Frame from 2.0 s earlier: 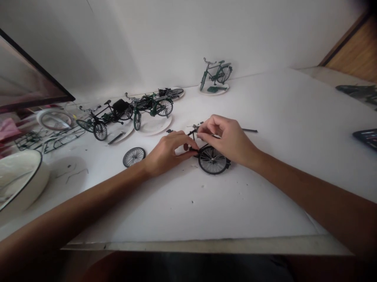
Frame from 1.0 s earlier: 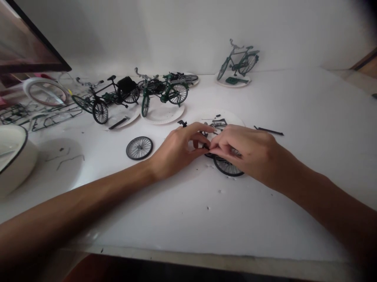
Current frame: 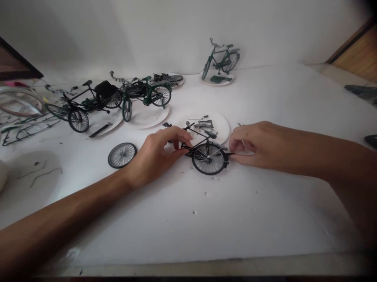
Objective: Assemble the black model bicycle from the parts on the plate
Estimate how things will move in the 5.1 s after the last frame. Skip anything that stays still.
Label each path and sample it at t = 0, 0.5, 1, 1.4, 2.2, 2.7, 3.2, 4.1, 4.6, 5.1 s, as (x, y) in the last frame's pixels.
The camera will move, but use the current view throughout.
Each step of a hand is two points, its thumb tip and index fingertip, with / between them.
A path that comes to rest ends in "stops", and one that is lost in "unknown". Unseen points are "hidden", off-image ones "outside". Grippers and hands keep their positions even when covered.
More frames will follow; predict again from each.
small black-handled screwdriver: (234, 150) (246, 137) (201, 137) (199, 135) (197, 135) (196, 136) (193, 138) (184, 136) (187, 134) (190, 132)
left hand: (186, 150)/(191, 143) (188, 149)/(192, 148) (186, 148)/(192, 147) (185, 148)/(189, 137) (184, 149)/(191, 135) (184, 148)/(191, 136) (183, 149)/(191, 138) stops

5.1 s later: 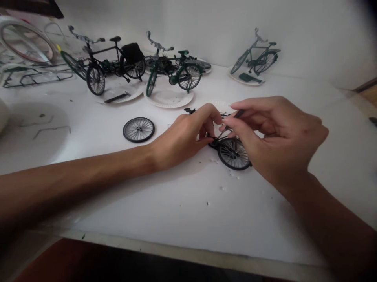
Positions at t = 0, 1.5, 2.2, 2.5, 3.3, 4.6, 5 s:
left hand: (206, 139)/(219, 126) (210, 140)/(225, 120) (214, 142)/(226, 113) (213, 142)/(225, 112) (211, 141)/(225, 123) (210, 140)/(222, 128) (210, 141)/(226, 126)
right hand: (229, 120)/(231, 110) (227, 121)/(231, 124) (228, 121)/(232, 121) (228, 121)/(233, 121) (230, 120)/(234, 122) (229, 121)/(228, 119) (230, 121)/(226, 114)

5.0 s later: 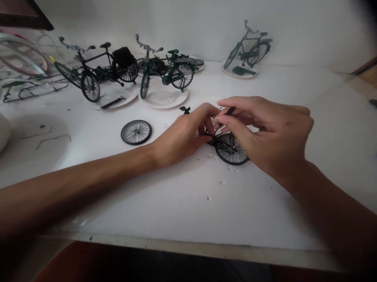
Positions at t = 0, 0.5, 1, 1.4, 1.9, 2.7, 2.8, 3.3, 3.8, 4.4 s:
small black-handled screwdriver: (228, 114) (229, 114) (220, 117) (221, 121) (225, 120) (227, 110) (230, 110) (223, 119) (221, 114) (221, 114)
left hand: (206, 138)/(220, 121) (206, 137)/(219, 122) (207, 136)/(216, 122) (208, 137)/(218, 121) (207, 138)/(214, 121) (211, 136)/(215, 124) stops
right hand: (223, 116)/(218, 109) (224, 115)/(215, 106) (222, 115)/(208, 112) (225, 115)/(212, 104) (223, 114)/(217, 114) (214, 111)/(231, 120) (215, 110)/(232, 118) (226, 110)/(212, 120) (212, 115)/(213, 121) (214, 118)/(217, 120)

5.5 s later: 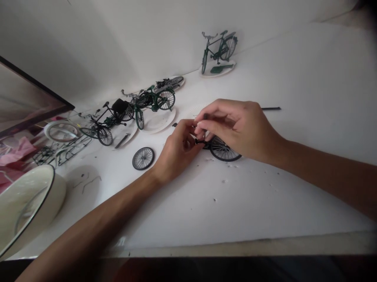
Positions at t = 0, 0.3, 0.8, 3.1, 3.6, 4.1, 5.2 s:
small black-handled screwdriver: (205, 120) (205, 121) (200, 125) hidden hidden (266, 56) (201, 139)
left hand: (201, 145)/(200, 128) (201, 144)/(200, 128) (202, 144)/(199, 130) (200, 146)/(206, 142) (204, 148)/(207, 143) (205, 149)/(208, 145) (206, 152)/(208, 149)
right hand: (200, 124)/(198, 125) (200, 124)/(197, 127) (193, 130)/(198, 130) unknown

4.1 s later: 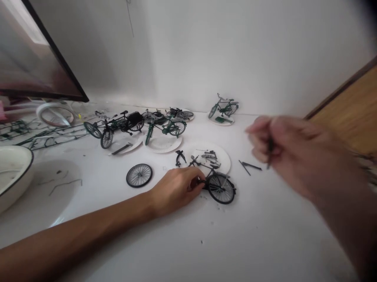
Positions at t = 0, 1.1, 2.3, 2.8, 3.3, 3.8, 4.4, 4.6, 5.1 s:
black model bicycle frame with rear wheel: (211, 179) (213, 188) (212, 188) (212, 188) (213, 183) (215, 174) (219, 164) stops
small black-handled screwdriver: (270, 150) (205, 179) (203, 181) (211, 176) (246, 170) hidden hidden hidden hidden
left hand: (202, 185)/(204, 182) (203, 188)/(204, 185) (202, 188)/(200, 185) (202, 188)/(200, 186) (202, 187)/(205, 184) (202, 179)/(205, 176) (204, 178)/(208, 172) (204, 175)/(207, 174) (204, 173)/(199, 168)
right hand: (255, 134)/(238, 143) (213, 172)/(203, 174) (213, 173)/(198, 163) (207, 174)/(210, 180) (240, 162)/(243, 166) (225, 163)/(221, 163) (221, 165)/(225, 164) stops

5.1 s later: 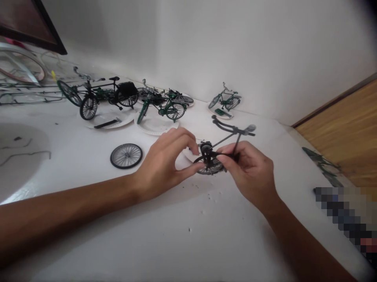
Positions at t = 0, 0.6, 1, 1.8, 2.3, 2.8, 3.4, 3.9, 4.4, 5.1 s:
black model bicycle frame with rear wheel: (216, 154) (213, 161) (198, 154) (201, 140) (176, 131) (190, 163) (191, 167) (194, 171) (189, 181) (181, 182)
small black pedal crank: hidden hidden hidden hidden (194, 153) (220, 149) (209, 168) (211, 165) (208, 161) (196, 173)
left hand: (201, 161)/(197, 155) (197, 158)/(203, 149) (192, 149)/(198, 137) (197, 138)/(196, 122) (164, 105)/(173, 113) (190, 137)/(204, 147) (192, 145)/(203, 156) (193, 144)/(203, 158) (194, 160)/(207, 160) (198, 166)/(203, 167)
right hand: (218, 156)/(223, 155) (216, 161)/(225, 158) (209, 168)/(210, 161) (213, 161)/(211, 155) (202, 154)/(198, 148) (221, 152)/(216, 153) (213, 171)/(216, 177) (216, 170)/(221, 177) (213, 170)/(214, 173) (206, 178)/(199, 177)

